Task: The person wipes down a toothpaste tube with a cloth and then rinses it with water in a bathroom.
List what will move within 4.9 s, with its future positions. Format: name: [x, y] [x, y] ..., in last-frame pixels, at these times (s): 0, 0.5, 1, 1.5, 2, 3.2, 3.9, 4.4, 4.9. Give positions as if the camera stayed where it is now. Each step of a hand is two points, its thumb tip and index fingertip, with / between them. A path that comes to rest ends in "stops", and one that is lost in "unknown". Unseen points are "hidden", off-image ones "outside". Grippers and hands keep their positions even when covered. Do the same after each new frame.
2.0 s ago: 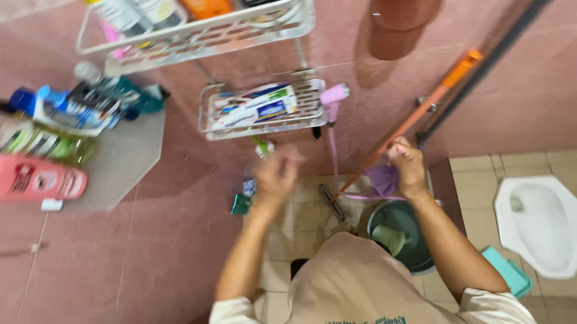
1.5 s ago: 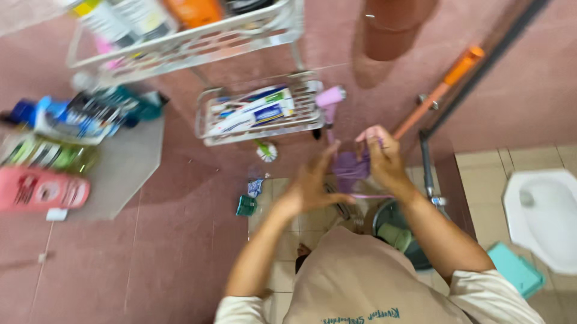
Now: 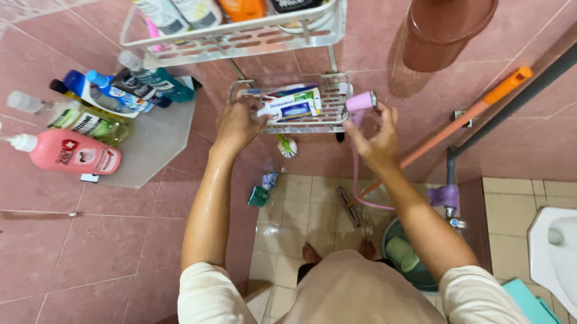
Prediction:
white and blue Pepsodent toothpaste tube: [287, 111] [276, 108] [260, 195] [283, 193] [280, 206] [270, 222] [266, 225] [266, 232] [268, 230]
pink spray nozzle with hose: [361, 102] [380, 99] [351, 201] [311, 251] [289, 287] [283, 317] [281, 316] [278, 310] [277, 296]
left hand: [268, 112]/[258, 103] [258, 110]/[253, 100] [249, 185]/[231, 167] [284, 179]/[291, 172] [281, 185]/[290, 186] [274, 197]/[286, 199] [268, 193]/[275, 196] [271, 196]/[279, 198] [280, 208]/[271, 197]
right hand: [349, 124]/[370, 107] [357, 100]/[371, 95] [352, 209]/[349, 194] [314, 244]/[325, 242] [301, 271]/[307, 266] [298, 293]/[305, 292] [298, 291]/[305, 290] [294, 288]/[302, 287] [292, 274]/[302, 275]

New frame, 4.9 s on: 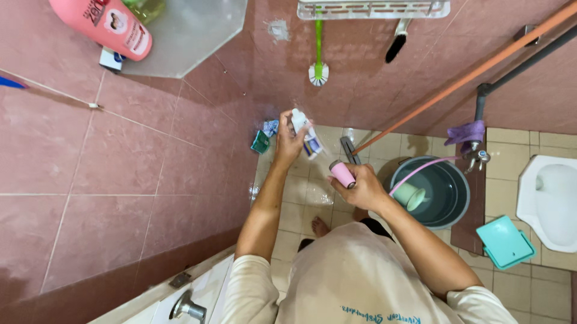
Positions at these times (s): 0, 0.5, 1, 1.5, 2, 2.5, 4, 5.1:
white and blue Pepsodent toothpaste tube: [307, 134] [302, 117] [311, 117] [311, 115] [316, 115] [318, 116] [315, 113] [314, 126]
pink spray nozzle with hose: [343, 175] [341, 177] [342, 171] [342, 169] [343, 169] [346, 167] [346, 176] [353, 164]
left hand: [307, 125]/[299, 112] [287, 97]/[300, 105] [312, 103]/[317, 105] [311, 106]/[316, 114] [313, 99]/[322, 106] [314, 107]/[322, 109] [313, 98]/[315, 98] [306, 101]/[308, 105]
right hand: [330, 180]/[339, 182] [329, 182]/[335, 182] [332, 180]/[335, 176] [329, 177]/[337, 176] [330, 176]/[337, 176] [332, 175]/[340, 176] [333, 179]/[340, 180] [338, 173]/[345, 172]

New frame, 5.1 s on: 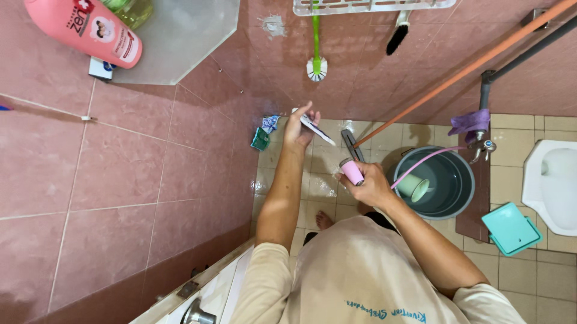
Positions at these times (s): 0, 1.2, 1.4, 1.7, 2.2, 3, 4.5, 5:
white and blue Pepsodent toothpaste tube: [313, 127] [308, 110] [320, 101] [327, 108] [324, 115] [360, 100] [312, 89] [274, 95]
purple cloth: [471, 122] [471, 122] [469, 125] [467, 128] [464, 133] [389, 87] [329, 67] [289, 76]
pink spray nozzle with hose: [352, 172] outside outside outside stops
left hand: [304, 102]/[306, 106] [313, 102]/[306, 97] [324, 98]/[317, 89] [326, 97]/[319, 90] [318, 99]/[323, 102] [342, 88]/[367, 89] [304, 65]/[300, 44] [260, 104]/[272, 75]
right hand: [338, 178]/[345, 176] outside [429, 3]/outside [442, 50]/[452, 19] [458, 140]/[467, 122] [403, 117]/[398, 109] [320, 95]/[324, 84] [316, 135]/[305, 100]

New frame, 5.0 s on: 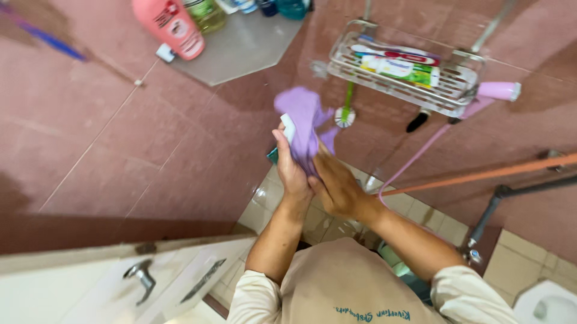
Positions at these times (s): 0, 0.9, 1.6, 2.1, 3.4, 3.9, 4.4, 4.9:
white and blue Pepsodent toothpaste tube: [290, 133] outside outside outside outside outside outside outside
purple cloth: [305, 124] outside outside outside outside outside outside outside
left hand: [276, 137]/[295, 117] outside outside outside outside outside outside outside/[237, 296]
right hand: [312, 178]/[313, 147] [178, 321]/[174, 297] outside outside outside outside outside outside

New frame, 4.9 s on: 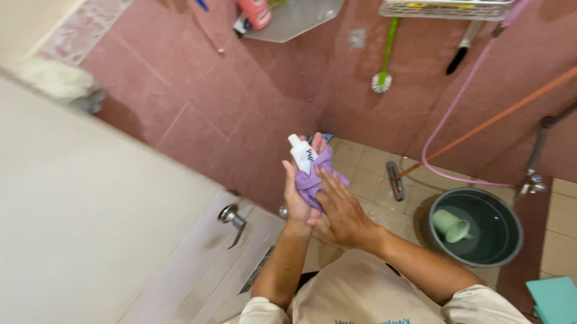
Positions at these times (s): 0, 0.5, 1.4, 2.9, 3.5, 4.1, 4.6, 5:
white and blue Pepsodent toothpaste tube: [307, 160] [373, 127] [385, 37] [383, 13] [403, 40] [479, 5] [488, 38] [476, 38]
purple cloth: [318, 180] [386, 141] [390, 68] [408, 70] [435, 93] [471, 116] [473, 114] [468, 106]
left hand: [283, 163]/[303, 138] [371, 129]/[381, 102] [380, 38]/[391, 13] outside [409, 3]/[393, 5] outside outside [465, 70]/[472, 45]
right hand: [304, 219]/[311, 183] [379, 147]/[392, 123] [380, 75]/[403, 51] [413, 68]/[397, 61] [440, 81]/[428, 81] [462, 132]/[476, 104] [462, 89]/[461, 83] [456, 77]/[452, 71]

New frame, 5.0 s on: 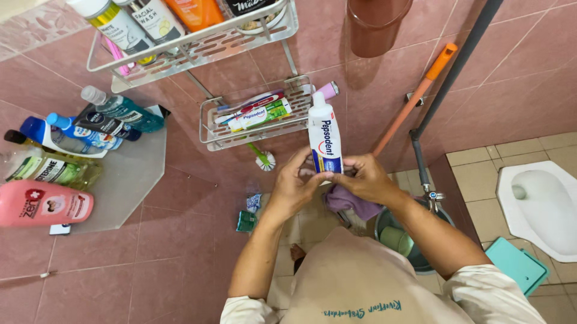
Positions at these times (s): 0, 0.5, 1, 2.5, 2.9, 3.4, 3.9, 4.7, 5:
white and blue Pepsodent toothpaste tube: [325, 138] [330, 144] [332, 152] [325, 154] [309, 128] outside outside [364, 12] [364, 12]
purple cloth: [353, 201] [360, 200] [363, 198] [387, 166] [345, 168] [362, 204] [365, 203] [377, 207] [377, 205]
left hand: [332, 174]/[324, 148] [325, 171]/[324, 164] [328, 175]/[326, 166] [321, 134]/[320, 116] [286, 110]/[302, 87] outside outside [374, 72]/[363, 35] [372, 224]/[376, 172]
right hand: [328, 177]/[322, 169] [333, 180]/[328, 169] [334, 176]/[332, 173] [387, 183]/[389, 169] [344, 190]/[337, 177] [366, 203]/[359, 188] [371, 205]/[363, 190] [374, 212]/[372, 189] [384, 215]/[368, 190]

